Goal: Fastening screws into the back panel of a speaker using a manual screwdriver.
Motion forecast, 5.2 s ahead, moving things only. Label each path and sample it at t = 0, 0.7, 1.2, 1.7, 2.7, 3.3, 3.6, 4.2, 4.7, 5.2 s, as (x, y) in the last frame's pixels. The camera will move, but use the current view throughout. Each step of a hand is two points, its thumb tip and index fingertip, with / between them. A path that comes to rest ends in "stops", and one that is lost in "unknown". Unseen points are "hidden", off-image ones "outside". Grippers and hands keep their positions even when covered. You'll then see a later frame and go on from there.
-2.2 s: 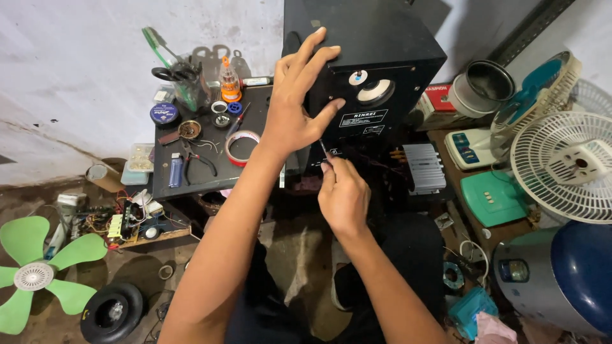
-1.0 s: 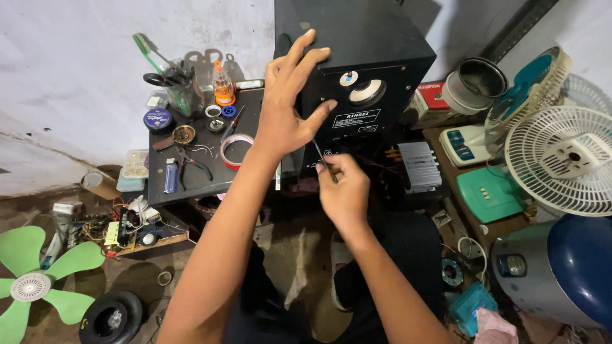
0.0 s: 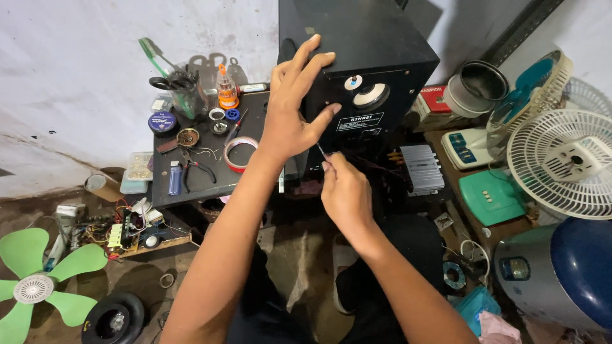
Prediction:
yellow and black screwdriver: (327, 161) (328, 164) (332, 170) (334, 176) (328, 165) (327, 163) (334, 175) (332, 174) (330, 165) (327, 164)

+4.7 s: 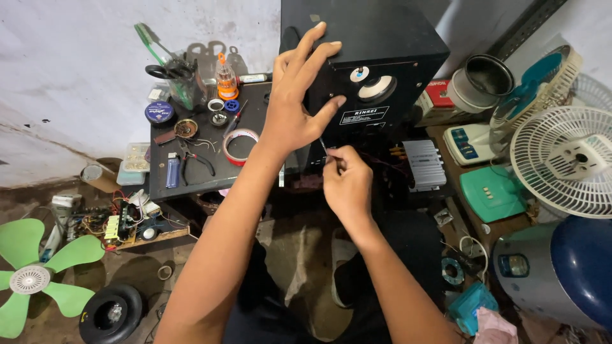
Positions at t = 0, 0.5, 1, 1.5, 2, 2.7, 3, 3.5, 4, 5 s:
yellow and black screwdriver: (332, 160) (329, 159) (409, 157) (406, 154) (410, 150) (400, 146) (401, 144) (402, 143) (373, 163) (335, 163)
right hand: (331, 160)/(325, 155) (333, 159)/(325, 155) (403, 157)/(404, 147) (401, 154)/(403, 143) (404, 149)/(403, 141) (397, 147)/(397, 142) (399, 146)/(394, 144) (401, 145)/(394, 145) (370, 167)/(366, 151) (330, 162)/(327, 153)

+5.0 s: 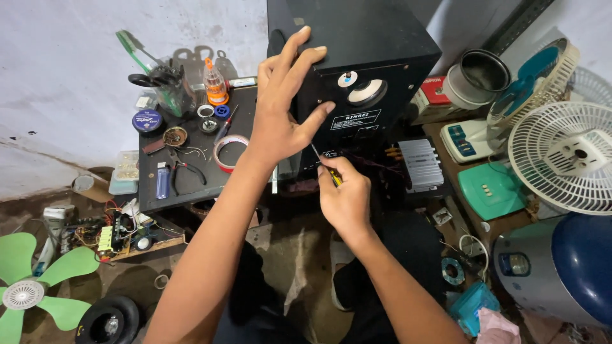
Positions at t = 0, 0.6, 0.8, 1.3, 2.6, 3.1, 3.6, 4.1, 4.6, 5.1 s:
yellow and black screwdriver: (328, 169) (327, 168) (327, 168) (406, 158) (400, 153) (404, 152) (357, 191) (316, 213) (315, 217) (325, 210)
left hand: (332, 100)/(323, 54) (331, 102)/(324, 57) (332, 103)/(323, 56) (334, 100)/(324, 55) (335, 102)/(324, 55) (331, 104)/(322, 54) (248, 124)/(255, 116) (173, 137)/(164, 133) (175, 134)/(171, 133) (240, 153)/(246, 153)
right hand: (322, 168)/(319, 159) (322, 167)/(318, 161) (322, 167)/(319, 161) (402, 158)/(402, 149) (397, 155)/(396, 147) (398, 152)/(400, 144) (352, 191)/(354, 186) (310, 216)/(310, 213) (308, 219)/(308, 219) (318, 213)/(314, 206)

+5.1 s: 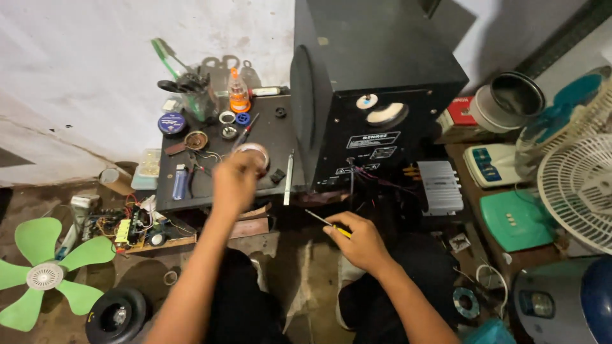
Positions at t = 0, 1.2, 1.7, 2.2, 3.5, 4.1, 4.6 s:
yellow and black screwdriver: (334, 226) (365, 230) (360, 233) (343, 229) (339, 231) (338, 231) (338, 226)
left hand: (254, 162)/(261, 163) (330, 214)/(334, 207) (331, 212)/(328, 202) (331, 199)/(334, 198) (336, 201)/(340, 205) stops
right hand: (327, 229)/(324, 221) (358, 229)/(354, 223) (352, 235)/(351, 227) (338, 229)/(340, 216) (336, 214)/(330, 220) (339, 217)/(327, 227) (341, 213)/(333, 217)

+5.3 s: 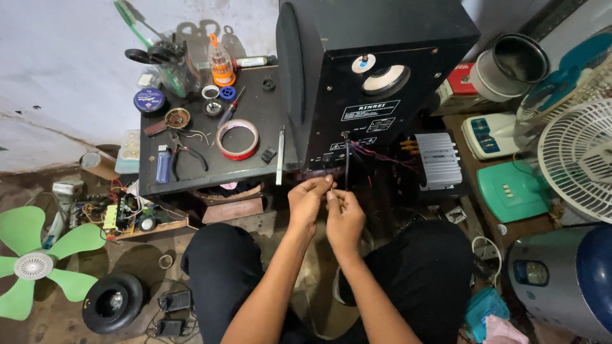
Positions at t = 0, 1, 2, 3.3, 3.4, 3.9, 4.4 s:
right hand: (330, 193)/(330, 192) (330, 193)/(330, 193) (327, 198)/(331, 197) (330, 192)/(327, 202) (328, 195)/(326, 205) (328, 192)/(330, 195) (331, 192)/(330, 193)

